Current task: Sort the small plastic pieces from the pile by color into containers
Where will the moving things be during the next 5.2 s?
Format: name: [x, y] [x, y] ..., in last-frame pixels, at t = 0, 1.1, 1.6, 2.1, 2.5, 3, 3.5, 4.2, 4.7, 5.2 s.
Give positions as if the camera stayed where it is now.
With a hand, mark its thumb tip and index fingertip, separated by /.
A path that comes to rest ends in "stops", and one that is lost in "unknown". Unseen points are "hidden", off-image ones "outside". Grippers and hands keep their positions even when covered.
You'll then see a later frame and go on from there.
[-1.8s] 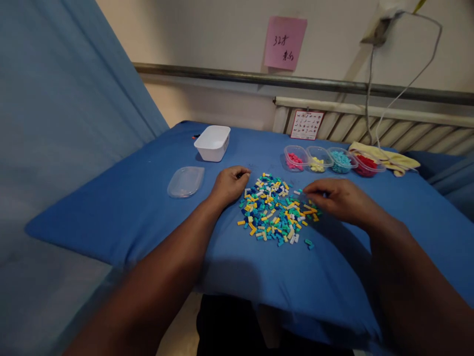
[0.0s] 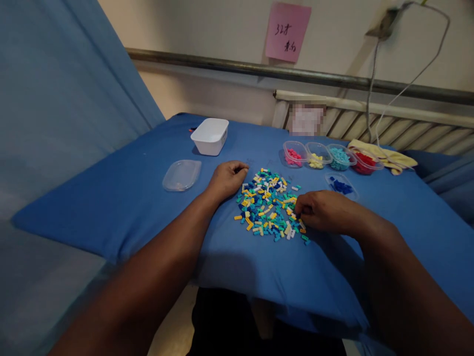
right hand: [308, 217]/[299, 218] [344, 183]/[343, 184] [275, 204]/[267, 205] [281, 202]/[273, 205] [286, 226]/[277, 227] [283, 226]/[278, 228] [288, 219]/[282, 221] [285, 236]/[278, 240] [290, 226]/[285, 228] [355, 178]/[350, 174]

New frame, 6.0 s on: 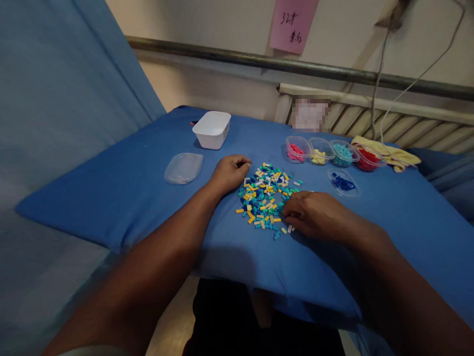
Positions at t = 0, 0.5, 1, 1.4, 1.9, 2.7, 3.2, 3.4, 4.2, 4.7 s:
small dark blue plastic piece: hidden hidden hidden hidden hidden hidden [271, 188] [275, 186] [293, 180] hidden
left hand: [249, 166]/[251, 165] [255, 179]/[257, 178] [255, 210]/[259, 213] [254, 204]/[256, 209] [252, 194]/[251, 195] [260, 198]/[262, 193] [274, 193]/[271, 189] [274, 190]/[273, 188] [249, 215]/[253, 211] [244, 194]/[250, 195]
right hand: [291, 218]/[289, 223] [343, 180]/[344, 179] [272, 206]/[269, 208] [262, 214]/[259, 217] [275, 213]/[269, 216] [272, 216]/[265, 216] [268, 192]/[272, 188] [270, 189]/[272, 186] [291, 180]/[294, 172] [288, 186]/[289, 174]

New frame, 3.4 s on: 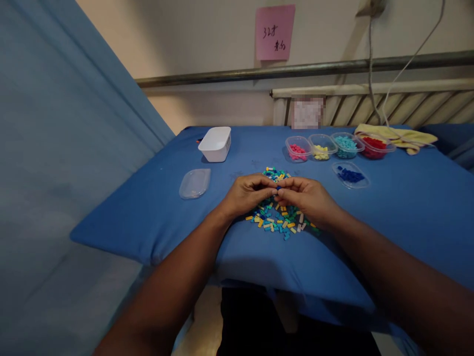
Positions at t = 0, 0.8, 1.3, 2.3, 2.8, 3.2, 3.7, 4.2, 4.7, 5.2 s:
small dark blue plastic piece: [278, 188] [296, 180] hidden hidden hidden hidden hidden hidden hidden hidden
left hand: [278, 192]/[277, 190] [259, 219]/[263, 214] [251, 199]/[258, 200] [252, 205]/[250, 202] [246, 195]/[251, 191] [281, 196]/[286, 196] [255, 175]/[258, 173] [256, 200]/[260, 201] [261, 209]/[262, 210] [264, 218]/[262, 224]
right hand: [274, 192]/[277, 188] [295, 180]/[295, 172] [292, 186]/[292, 174] [283, 182]/[290, 188] [281, 187]/[289, 196] [283, 175]/[283, 189] [314, 172]/[315, 160] unknown

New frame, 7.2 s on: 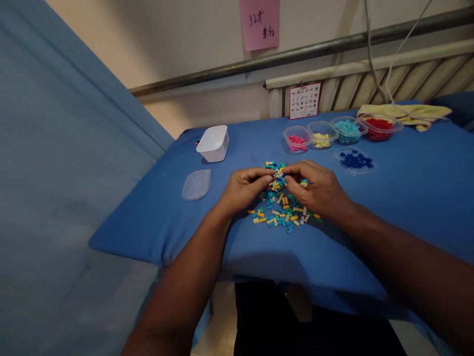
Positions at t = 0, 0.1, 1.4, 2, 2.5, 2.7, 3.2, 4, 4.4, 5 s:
small dark blue plastic piece: hidden hidden hidden hidden hidden hidden hidden [261, 171] [270, 179] [281, 177]
left hand: [273, 180]/[275, 176] [267, 181]/[269, 177] [260, 195]/[267, 192] [260, 196]/[268, 192] [262, 195]/[275, 192] [260, 196]/[274, 195] [260, 197]/[269, 194] [263, 176]/[259, 169] [272, 183]/[269, 176] [278, 180]/[286, 176]
right hand: [290, 177]/[281, 175] [294, 173]/[286, 170] [292, 186]/[286, 186] [281, 194]/[273, 195] [290, 190]/[281, 191] [290, 193]/[279, 194] [291, 192]/[286, 195] [283, 196]/[274, 197] [278, 183]/[277, 175] [277, 184]/[274, 175]

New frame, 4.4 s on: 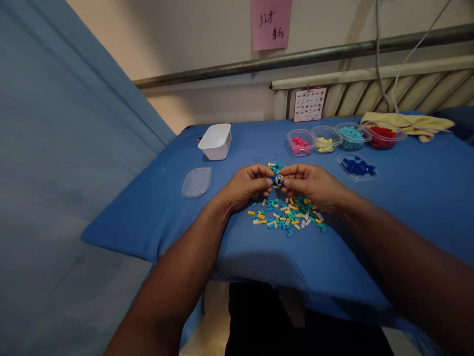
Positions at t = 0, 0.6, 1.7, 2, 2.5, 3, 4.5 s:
small dark blue plastic piece: [273, 180] [284, 179] hidden hidden hidden hidden hidden
left hand: [275, 184]/[272, 177] [280, 181]/[289, 178] [252, 161]/[256, 156] [245, 160]/[247, 154] [259, 172]/[264, 167] [269, 180]/[274, 180] [274, 187]/[277, 186]
right hand: [280, 185]/[280, 176] [279, 185]/[276, 176] [361, 147]/[356, 141] [359, 155]/[352, 148] [356, 159]/[351, 157] [294, 191]/[283, 192] [295, 188]/[285, 187]

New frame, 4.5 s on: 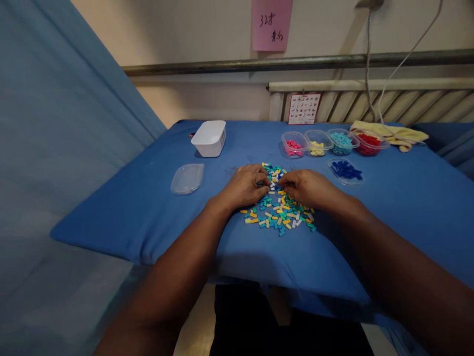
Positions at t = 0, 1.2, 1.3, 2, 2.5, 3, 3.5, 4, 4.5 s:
small blue plastic piece: hidden hidden hidden hidden [292, 165] [287, 168] [291, 173] [287, 173] [284, 174]
left hand: [267, 188]/[270, 187] [245, 181]/[256, 178] [244, 181]/[255, 180] [268, 172]/[269, 172] [291, 167]/[291, 165] [286, 170]/[290, 172] [291, 176]/[290, 177] [287, 175]/[288, 179] [287, 172]/[283, 174]
right hand: [287, 189]/[277, 188] [283, 190]/[273, 188] [282, 187]/[274, 184] [290, 173]/[287, 164] [290, 165]/[295, 161] [284, 169]/[288, 166] [289, 175]/[285, 173] [283, 175]/[286, 174] [285, 179]/[280, 176]

